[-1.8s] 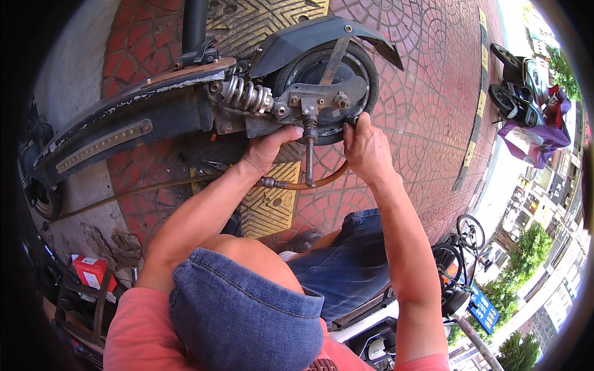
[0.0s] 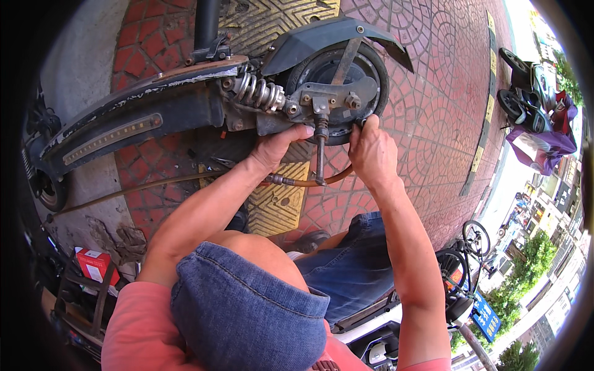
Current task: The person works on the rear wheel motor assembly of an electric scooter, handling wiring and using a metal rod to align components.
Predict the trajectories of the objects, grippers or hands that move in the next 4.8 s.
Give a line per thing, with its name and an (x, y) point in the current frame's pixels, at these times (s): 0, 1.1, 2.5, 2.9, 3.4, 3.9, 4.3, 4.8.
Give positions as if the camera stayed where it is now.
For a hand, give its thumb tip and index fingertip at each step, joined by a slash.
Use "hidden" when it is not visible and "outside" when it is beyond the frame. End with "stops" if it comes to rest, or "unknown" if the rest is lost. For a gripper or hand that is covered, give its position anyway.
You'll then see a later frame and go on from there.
orange air hose with metal chuck: (329, 180) (340, 186) (172, 200) stops
small metal valve core tool: hidden hidden (277, 198) (279, 194) (354, 146) (370, 117) (367, 121) (376, 120)
right hand: (355, 128)/(367, 133) (356, 126)/(367, 130) (287, 199)/(295, 195) (278, 197)/(284, 192) (355, 142)/(358, 145) (378, 115)/(377, 111) (366, 121)/(370, 119) (373, 117)/(381, 127)

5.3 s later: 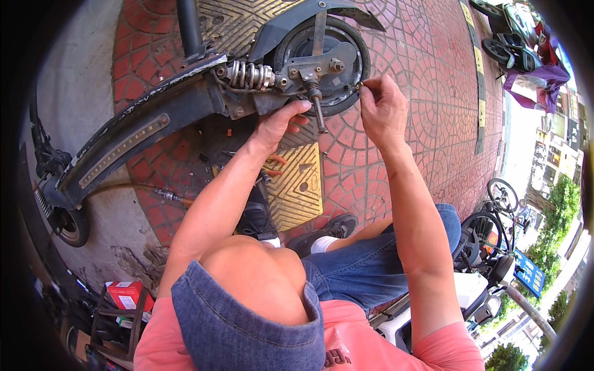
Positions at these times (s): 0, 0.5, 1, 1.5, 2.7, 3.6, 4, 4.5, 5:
orange air hose with metal chuck: (187, 201) (187, 199) (273, 171) (322, 158) (323, 144) (332, 121) (333, 137) (342, 156) (354, 149)
small metal valve core tool: (359, 85) (271, 191) (287, 189) (303, 188) stops
left hand: (302, 102)/(306, 102) (303, 101)/(304, 102) (301, 101)/(305, 104) (303, 101)/(307, 103) (301, 105)/(307, 102) (304, 106)/(307, 99) (299, 104)/(308, 107) (302, 134)/(278, 127) (316, 92)/(305, 97)
right hand: (367, 89)/(369, 88) (272, 194)/(283, 193) (312, 149)/(300, 154) (356, 96)/(367, 99) (348, 90)/(361, 95) (352, 96)/(364, 98) (348, 98)/(358, 94) (342, 87)/(352, 82) (350, 85)/(361, 80)

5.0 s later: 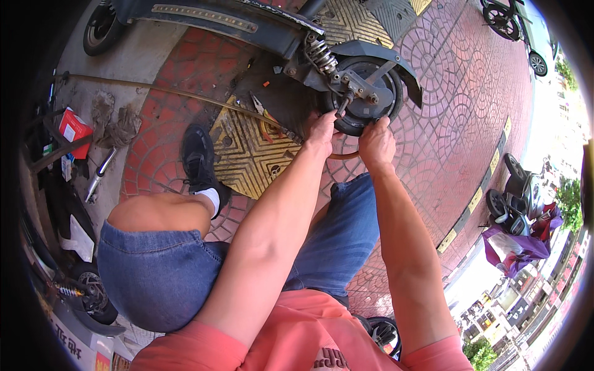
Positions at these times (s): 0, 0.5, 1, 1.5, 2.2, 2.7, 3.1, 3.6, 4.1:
orange air hose with metal chuck: (342, 157) (353, 154) (357, 151) (353, 151) (352, 155) (350, 153) (350, 153) (350, 153) (339, 152)
left hand: (344, 109)/(333, 108) (347, 109)/(335, 110) (350, 110)/(336, 110) (347, 109)/(334, 107) (347, 110)/(336, 108) (346, 110)/(336, 111) (348, 111)/(332, 109) (348, 110)/(334, 110) (350, 111)/(323, 120)

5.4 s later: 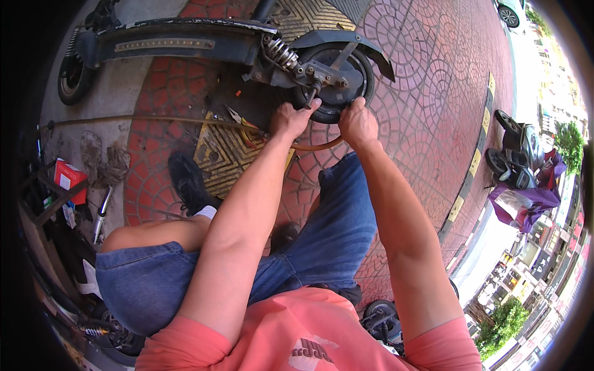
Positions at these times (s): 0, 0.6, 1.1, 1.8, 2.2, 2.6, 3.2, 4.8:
orange air hose with metal chuck: (317, 147) (327, 150) (328, 153) (327, 154) (325, 154) (317, 158) (219, 167) (213, 163)
small metal valve core tool: (266, 173) (266, 173) (266, 173) hidden hidden hidden hidden (355, 105)
left hand: (317, 102)/(296, 120) (324, 102)/(300, 112) (318, 104)/(287, 116) (318, 101)/(301, 107) (317, 100)/(302, 109) stops
right hand: (345, 109)/(356, 110) (348, 108)/(359, 110) (345, 104)/(354, 107) (345, 108)/(354, 109) (345, 107)/(355, 110) (343, 109)/(354, 111) (266, 177)/(272, 175) (357, 102)/(358, 102)

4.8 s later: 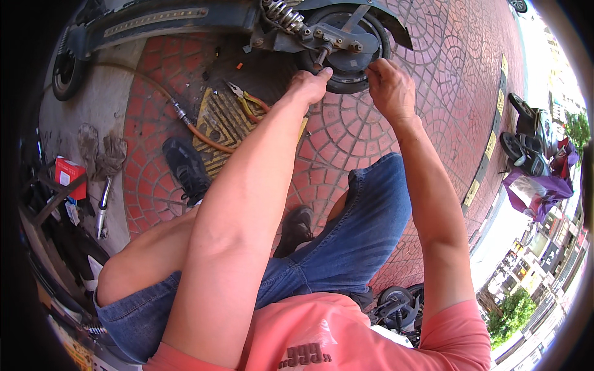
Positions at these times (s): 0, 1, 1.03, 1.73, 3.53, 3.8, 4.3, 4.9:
small metal valve core tool: (370, 71) (371, 66) (371, 65) (366, 67) hidden (435, 278) hidden hidden
right hand: (372, 69)/(374, 70) (372, 67)/(382, 69) (373, 67)/(383, 69) (375, 73)/(377, 71) (474, 345)/outside (446, 282)/(381, 251) (356, 98)/(359, 78) (342, 105)/(363, 77)

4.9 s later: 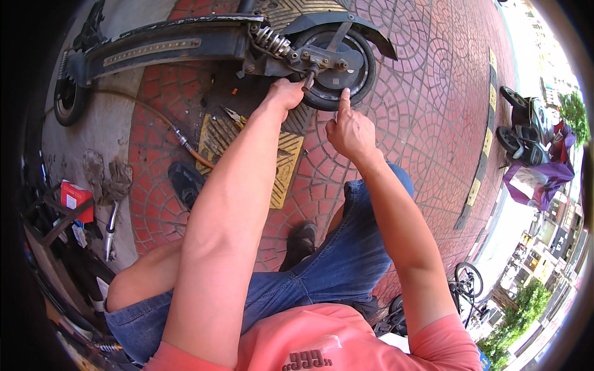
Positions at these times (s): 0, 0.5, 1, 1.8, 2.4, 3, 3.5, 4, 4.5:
small metal valve core tool: hidden hidden hidden hidden (276, 171) (286, 152) hidden hidden hidden
small black valve cap: hidden hidden hidden hidden hidden hidden (231, 96) (237, 119) (358, 99)
left hand: (317, 79)/(290, 87) (317, 82)/(292, 89) (316, 82)/(293, 90) (315, 82)/(293, 89) (280, 92)/(261, 92) (204, 45)/(182, 10) (204, 9)/(185, 21) stops
right hand: (334, 121)/(352, 92) (340, 126)/(360, 93) (340, 136)/(360, 100) (299, 203)/(303, 201) (277, 177)/(284, 178) (293, 155)/(295, 156) (231, 99)/(242, 93) (242, 120)/(246, 115) (359, 101)/(360, 100)

